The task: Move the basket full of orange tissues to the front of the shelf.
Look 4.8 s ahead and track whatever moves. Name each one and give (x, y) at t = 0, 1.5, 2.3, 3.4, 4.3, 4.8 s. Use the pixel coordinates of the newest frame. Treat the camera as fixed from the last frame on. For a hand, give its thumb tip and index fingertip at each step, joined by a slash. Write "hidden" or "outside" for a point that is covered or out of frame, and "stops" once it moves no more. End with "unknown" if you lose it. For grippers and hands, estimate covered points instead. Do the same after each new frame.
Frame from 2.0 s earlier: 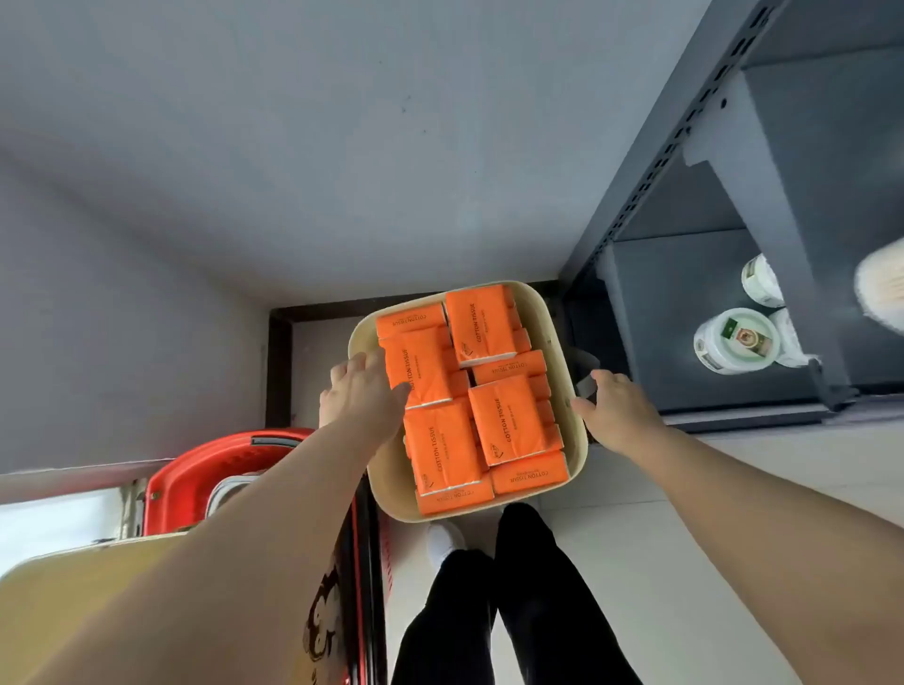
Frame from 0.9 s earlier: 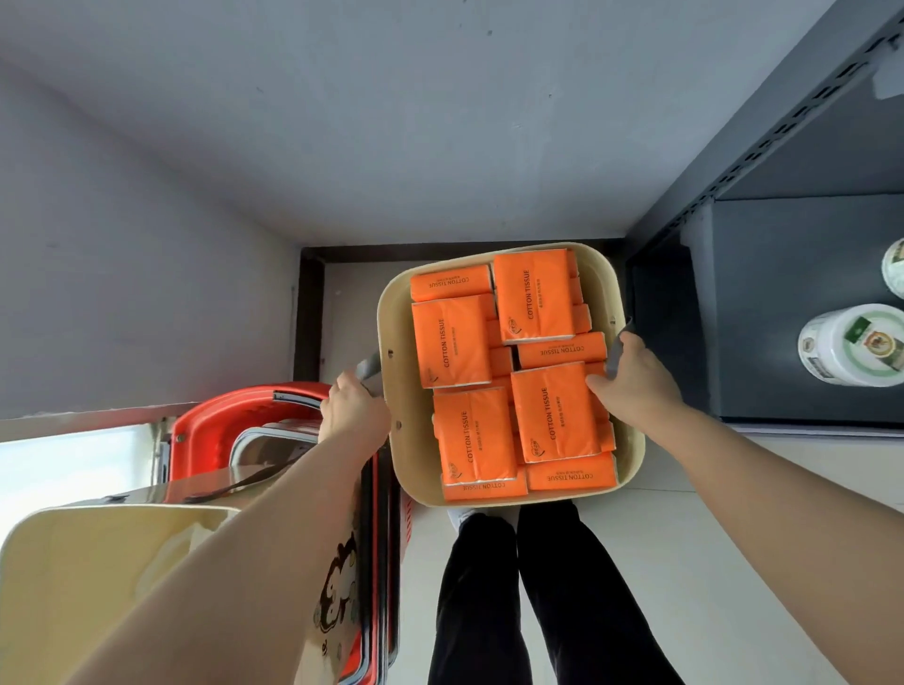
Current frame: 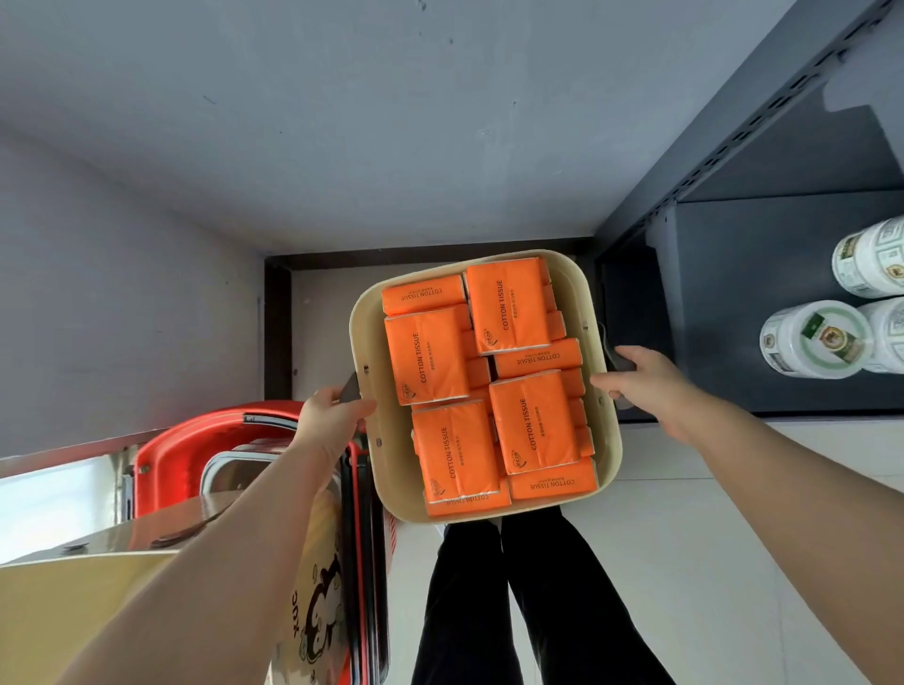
beige basket with handles: (484, 386) outside outside outside outside outside
left hand: (377, 403)/(369, 400) outside outside unknown
right hand: (590, 379)/(615, 344) outside outside unknown

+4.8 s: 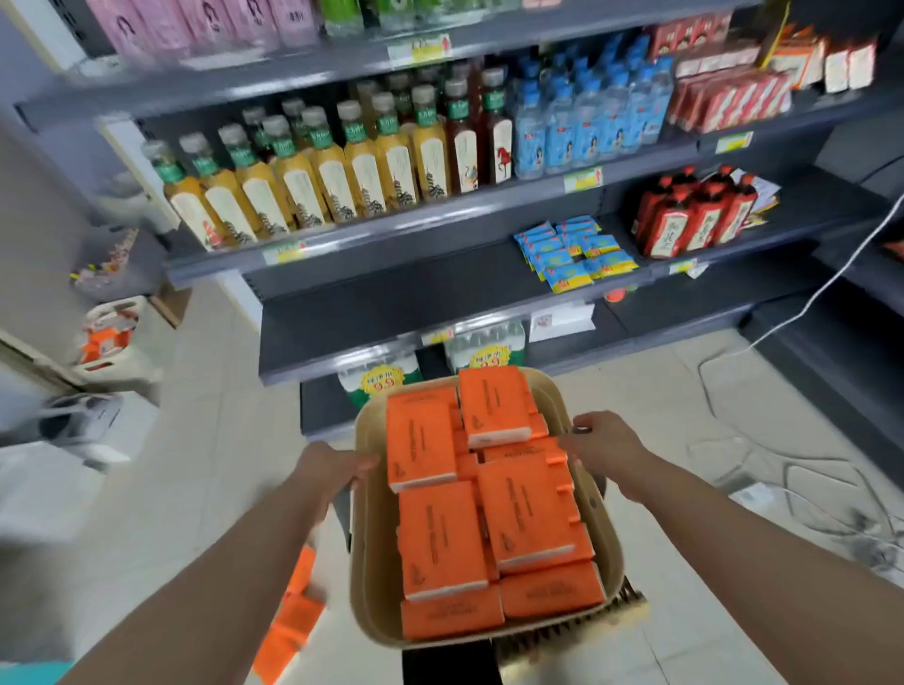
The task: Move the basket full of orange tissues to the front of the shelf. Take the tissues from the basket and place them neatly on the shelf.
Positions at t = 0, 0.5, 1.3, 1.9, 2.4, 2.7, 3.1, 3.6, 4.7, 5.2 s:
beige basket with handles: (484, 508) (458, 399) (517, 385) (520, 394) stops
orange tissue pack: (421, 443) (421, 443) (421, 443) (421, 443) (421, 443) (421, 443) (421, 443) (421, 443) (421, 443) (469, 373)
orange tissue pack: (496, 404) (496, 404) (496, 404) (496, 404) (496, 404) (496, 404) (496, 404) (509, 343) (512, 341) (520, 332)
left hand: (376, 462)/(362, 473) (390, 352)/(377, 362) (465, 355)/(459, 350) (476, 367)/(467, 370) (474, 371)/(463, 371) (473, 356)/(462, 352) (482, 337)/(482, 328) (487, 344)/(485, 332) (480, 338)/(474, 330) (482, 346)/(472, 345)
right hand: (553, 444)/(565, 449) (505, 340)/(513, 345) (551, 332)/(552, 337) (555, 348)/(556, 350) (551, 345)/(555, 347) (563, 341)/(565, 337) (538, 337)/(537, 328) (550, 348)/(545, 341) (520, 351)/(530, 336) (537, 335)/(532, 334)

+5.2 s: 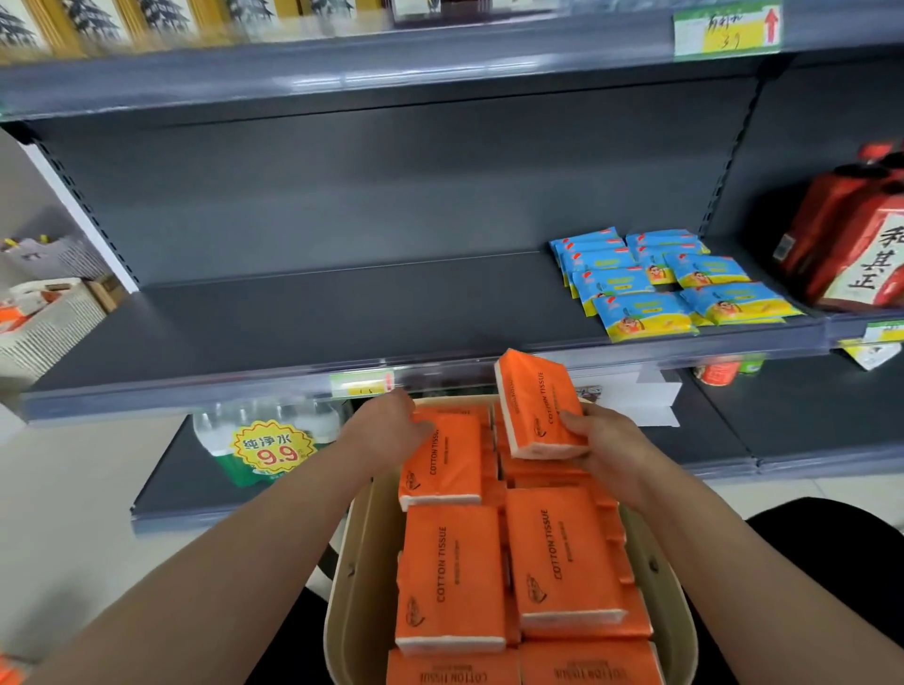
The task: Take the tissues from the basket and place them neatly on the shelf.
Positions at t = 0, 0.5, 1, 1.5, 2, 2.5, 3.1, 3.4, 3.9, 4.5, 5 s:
orange tissue pack: (442, 459) (444, 456) (467, 416) (453, 416) (465, 445) (437, 464) (443, 384) (450, 301) (482, 252) (505, 228) (498, 218)
orange tissue pack: (541, 404) (535, 425) (545, 439) (549, 427) (553, 428) (549, 430) (557, 383) (554, 309) (539, 294) (521, 279) (503, 260)
left hand: (429, 415)/(413, 408) (454, 442)/(409, 459) (460, 431)/(436, 367) (444, 403)/(433, 428) (454, 435)/(471, 381) (451, 476)/(434, 422) (419, 390)/(420, 363) (425, 313)/(418, 287) (453, 254)/(454, 239) (475, 225)/(483, 209) (447, 226)/(450, 198)
right hand: (560, 412)/(549, 410) (554, 432)/(551, 385) (573, 436)/(564, 392) (565, 425)/(579, 393) (568, 421)/(579, 387) (568, 429)/(573, 388) (582, 387)/(581, 351) (579, 318)/(578, 281) (567, 291)/(553, 261) (551, 279)/(531, 248) (531, 247)/(512, 226)

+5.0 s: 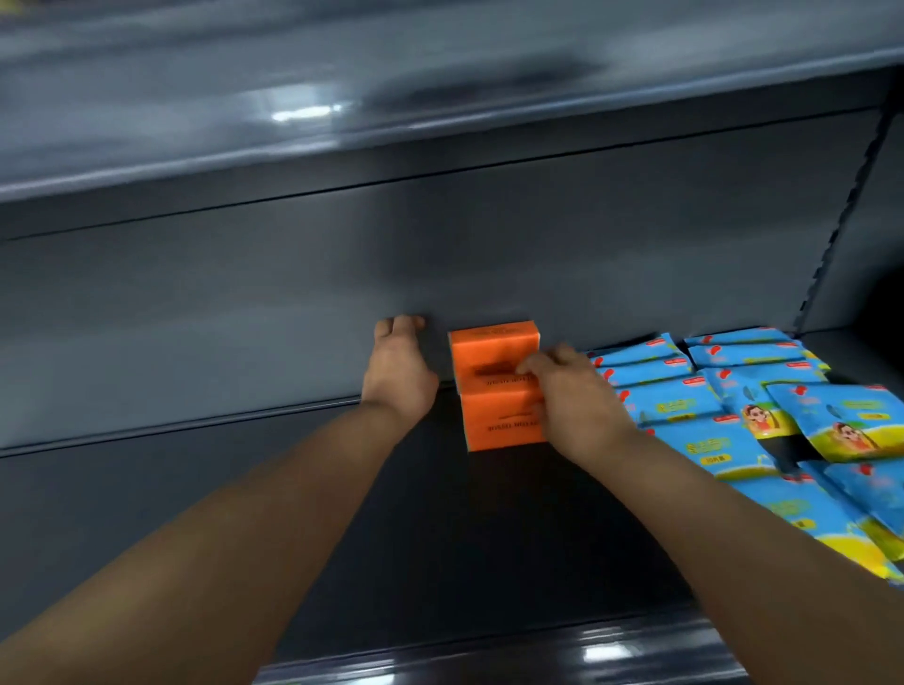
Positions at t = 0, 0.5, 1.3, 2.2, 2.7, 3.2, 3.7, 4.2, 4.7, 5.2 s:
orange tissue pack: (504, 411) (489, 378) (499, 361) stops
orange tissue pack: hidden hidden hidden outside outside outside outside outside (452, 466) (501, 400)
orange tissue pack: outside outside outside outside outside outside outside outside (573, 515) (561, 484)
left hand: (411, 362)/(416, 316) (403, 373)/(412, 328) (414, 501)/(425, 459) outside unknown
right hand: (550, 394)/(516, 357) (527, 360)/(512, 326) (523, 578)/(502, 516) outside outside outside outside outside (640, 561)/(603, 479) (606, 488)/(579, 427)

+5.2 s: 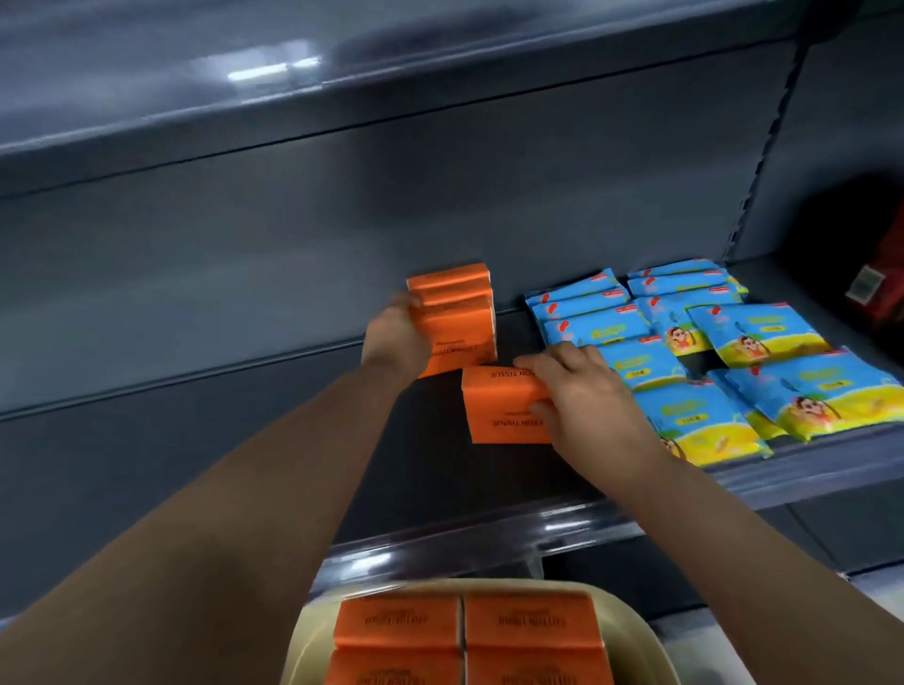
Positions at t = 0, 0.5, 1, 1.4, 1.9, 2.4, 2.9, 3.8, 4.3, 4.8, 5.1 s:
orange tissue pack: (455, 336) (462, 333) (456, 308) stops
orange tissue pack: (507, 404) (497, 399) (451, 356) (464, 345) stops
orange tissue pack: outside outside outside outside outside outside outside outside outside (424, 464) (472, 386)
orange tissue pack: outside outside outside outside outside outside outside outside outside (592, 590) (565, 484)
left hand: (417, 325)/(417, 304) (423, 323)/(409, 302) (362, 351)/(352, 320) (378, 377)/(372, 344) outside/(415, 640) outside outside outside outside (379, 473)/(382, 413) (443, 391)/(446, 344)
right hand: (536, 399)/(514, 350) (524, 391)/(502, 341) (477, 346)/(458, 301) (494, 374)/(466, 323) outside outside outside outside outside (628, 611)/(593, 523) (596, 503)/(570, 430)

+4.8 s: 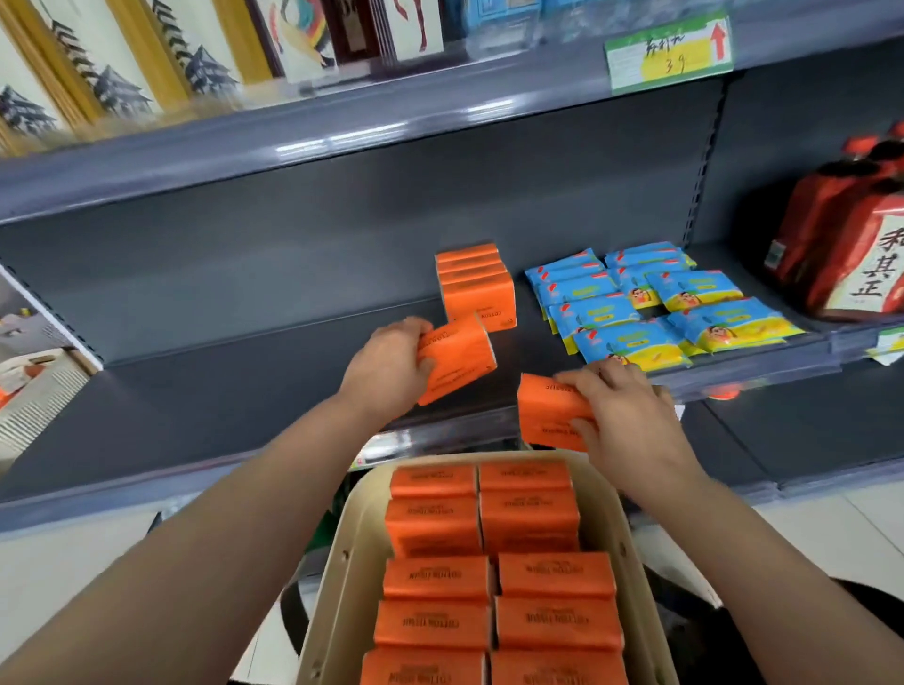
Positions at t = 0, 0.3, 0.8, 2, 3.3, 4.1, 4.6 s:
orange tissue pack: (455, 359) (485, 322) (494, 317) (479, 300) stops
orange tissue pack: (557, 412) (544, 363) (550, 363) (476, 333) (480, 357) stops
orange tissue pack: (436, 578) (436, 578) (436, 578) (436, 578) (436, 578) (449, 570) (455, 535)
orange tissue pack: (557, 573) (557, 573) (557, 573) (557, 573) (547, 558) (542, 542) (557, 532)
left hand: (429, 355)/(429, 323) (466, 321)/(467, 292) (469, 312)/(474, 281) (417, 368)/(417, 338) (454, 572)/(456, 534) (449, 580)/(452, 543) (426, 537)/(430, 509)
right hand: (577, 422)/(558, 375) (563, 375)/(547, 330) (567, 383)/(553, 333) (498, 329)/(476, 301) (547, 585)/(538, 546) (544, 575)/(532, 522) (564, 567)/(551, 515)

